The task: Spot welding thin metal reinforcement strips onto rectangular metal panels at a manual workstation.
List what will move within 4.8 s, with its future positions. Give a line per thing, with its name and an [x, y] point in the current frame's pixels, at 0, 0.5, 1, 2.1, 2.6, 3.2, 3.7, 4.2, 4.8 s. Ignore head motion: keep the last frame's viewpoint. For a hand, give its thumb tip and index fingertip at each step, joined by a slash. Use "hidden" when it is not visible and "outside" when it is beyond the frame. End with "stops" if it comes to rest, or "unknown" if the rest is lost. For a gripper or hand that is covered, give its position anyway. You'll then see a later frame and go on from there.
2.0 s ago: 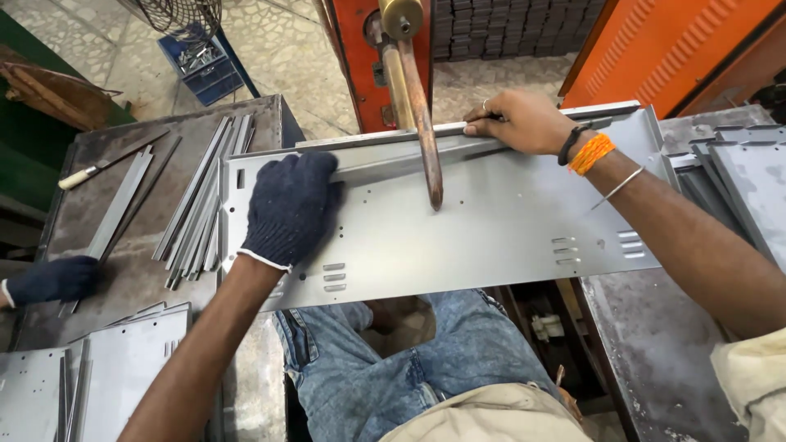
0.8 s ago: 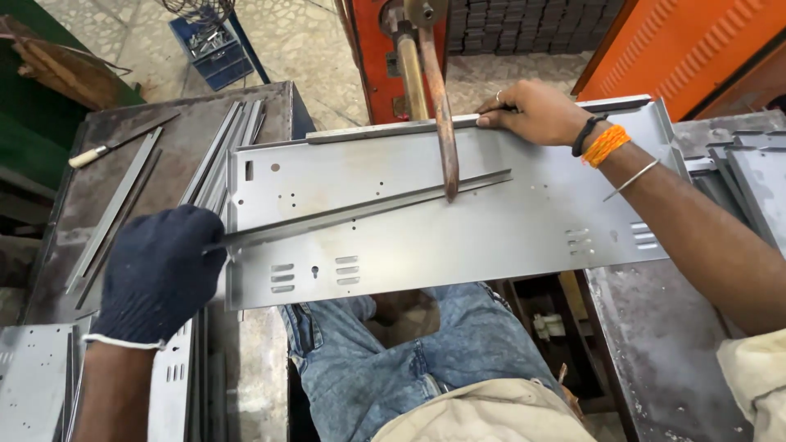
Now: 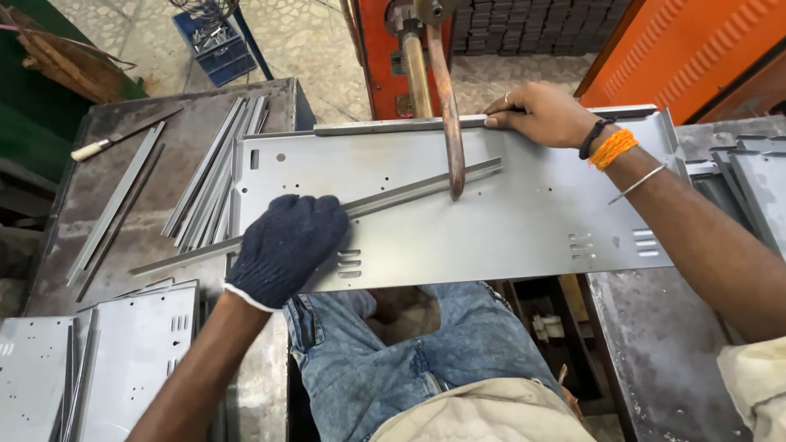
rectangular grey metal panel with vent slots: [457, 205] [461, 204] [461, 200] [465, 200] [462, 199] [468, 202] [469, 204] [475, 205] [469, 211]
thin grey metal reinforcement strip: [322, 215] [108, 262] hidden [371, 161] [394, 144] [431, 149] [436, 157] [449, 150] [468, 139]
left hand: [329, 233]/[329, 225] [176, 190]/[176, 168] unknown
right hand: [491, 122]/[488, 113] [489, 121]/[486, 113] [495, 120]/[492, 113] [487, 113]/[504, 116] [488, 132]/[481, 108] [497, 144]/[491, 114] [492, 148]/[490, 115] [494, 142]/[489, 116] [494, 132]/[488, 119]

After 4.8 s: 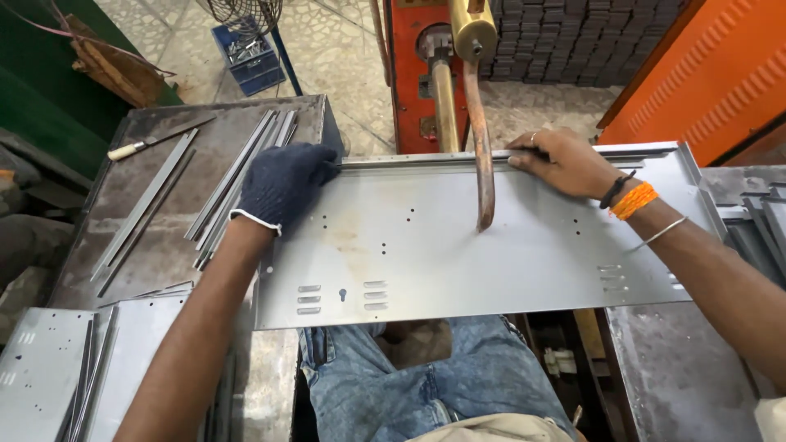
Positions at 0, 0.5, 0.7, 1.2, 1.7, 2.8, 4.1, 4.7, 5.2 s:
left hand: [328, 168]/[331, 159] [338, 171]/[326, 170] [308, 176]/[312, 166] [299, 167]/[306, 148] [320, 176]/[323, 169] [325, 181]/[325, 174] [294, 168]/[303, 141] [323, 182]/[331, 167] [323, 184]/[314, 174]
right hand: [515, 161]/[510, 147] [514, 160]/[507, 146] [514, 159]/[502, 145] [503, 161]/[499, 154] [503, 164]/[502, 161] [501, 162]/[498, 150] [497, 164]/[499, 158] [481, 168]/[484, 155] [490, 162]/[505, 164]

